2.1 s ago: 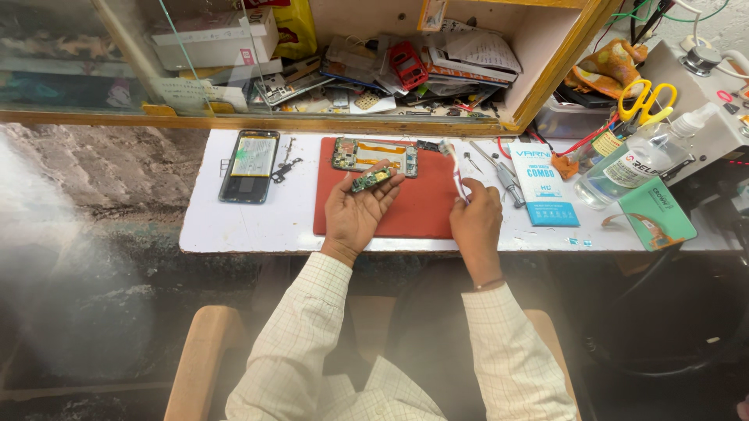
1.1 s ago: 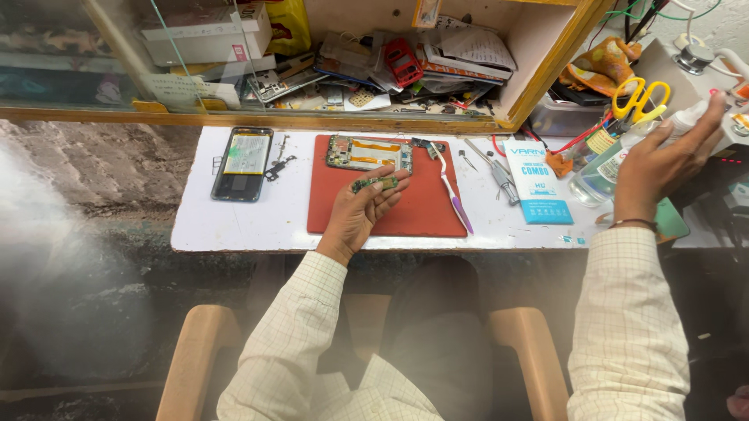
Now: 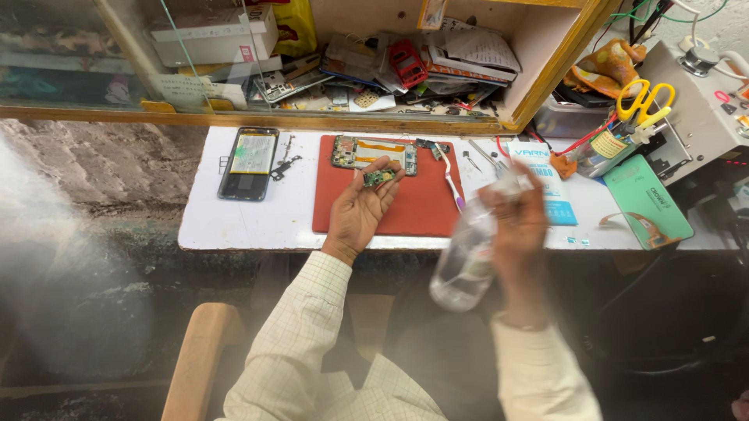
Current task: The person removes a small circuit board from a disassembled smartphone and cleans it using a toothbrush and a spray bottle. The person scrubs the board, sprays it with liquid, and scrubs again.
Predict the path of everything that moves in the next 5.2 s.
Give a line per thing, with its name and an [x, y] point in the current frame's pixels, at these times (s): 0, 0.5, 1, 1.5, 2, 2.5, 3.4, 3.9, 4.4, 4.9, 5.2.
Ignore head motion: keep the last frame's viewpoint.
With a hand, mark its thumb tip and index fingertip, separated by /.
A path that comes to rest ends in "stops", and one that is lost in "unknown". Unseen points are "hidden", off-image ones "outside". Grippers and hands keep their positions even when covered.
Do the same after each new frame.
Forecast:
white and purple toothbrush: [451, 184] [451, 184] [451, 184] [451, 184] [451, 184] [451, 184] [451, 184] [451, 184] [451, 184] [437, 188] [374, 217]
clear spray bottle: [474, 248] [390, 262] [405, 259] [414, 257] [416, 254] [533, 210] [637, 166] stops
left hand: [358, 171]/[386, 159] [365, 173]/[397, 166] [362, 173]/[396, 167] [361, 170]/[397, 165] [361, 169]/[400, 166] [357, 172]/[393, 162] [356, 171]/[389, 162] [355, 167]/[389, 160] [355, 170]/[388, 161] [352, 171]/[382, 157] [348, 172]/[380, 156]
right hand: [495, 193]/[511, 162] [387, 205]/[391, 180] [400, 200]/[406, 174] [413, 194]/[418, 171] [413, 193]/[420, 169] [582, 162]/[613, 143] [706, 135]/[742, 129] [647, 188]/[680, 173] [460, 238]/[476, 211] [442, 210]/[444, 192] [385, 243]/[382, 216]

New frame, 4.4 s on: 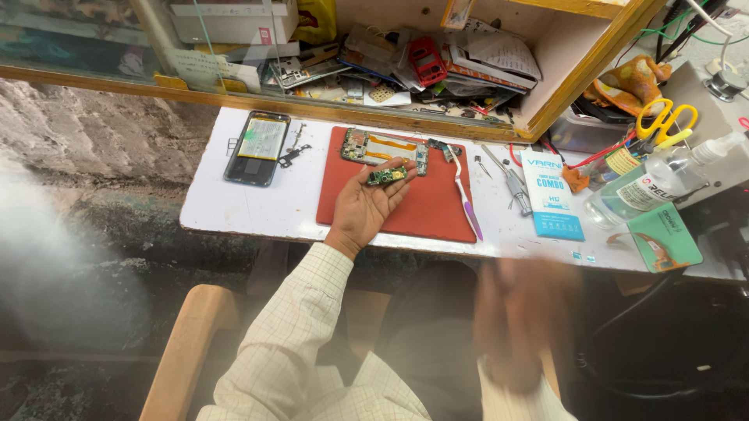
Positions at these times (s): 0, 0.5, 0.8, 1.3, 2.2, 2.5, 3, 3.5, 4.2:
small green circuit board: [387, 175] [382, 173] [383, 174] [383, 175] [400, 178] [410, 193] [409, 199] [400, 204] [403, 203]
white and purple toothbrush: [462, 192] [448, 191] [383, 216] [395, 211] [429, 213] [460, 232] [450, 229] [421, 239] [425, 237]
left hand: [367, 166]/[401, 160] [363, 167]/[395, 155] [359, 168]/[392, 155] [359, 166]/[394, 156] [384, 169]/[407, 168] [407, 182]/[397, 191] [413, 208]/[406, 202] [392, 219]/[397, 209] [395, 221]/[398, 211]
right hand: [471, 245]/[490, 218] [451, 215]/[455, 196] [390, 243]/[391, 215] [397, 242]/[394, 215] [433, 240]/[435, 219] [468, 255]/[469, 234] [459, 252]/[459, 230] [427, 272]/[426, 248] [432, 265]/[428, 242]

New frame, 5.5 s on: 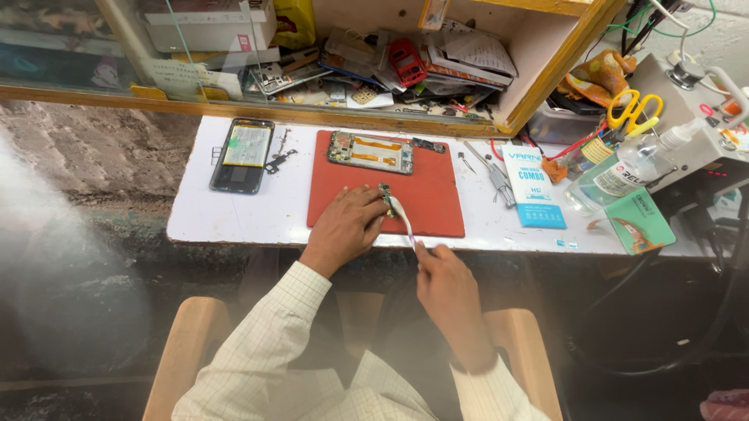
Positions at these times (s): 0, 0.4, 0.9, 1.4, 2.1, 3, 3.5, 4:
white and purple toothbrush: [411, 236] [405, 222] [404, 220] [450, 228] [413, 228] [422, 239] stops
left hand: [381, 217]/[385, 204] [382, 218]/[384, 208] [381, 218]/[384, 207] [397, 214]/[379, 200] [380, 214]/[384, 206] [371, 215]/[382, 208] stops
right hand: [422, 263]/[415, 241] [414, 248]/[410, 228] [412, 246]/[408, 225] [456, 258]/[457, 235] [422, 252]/[416, 229] [439, 263]/[428, 242] stops

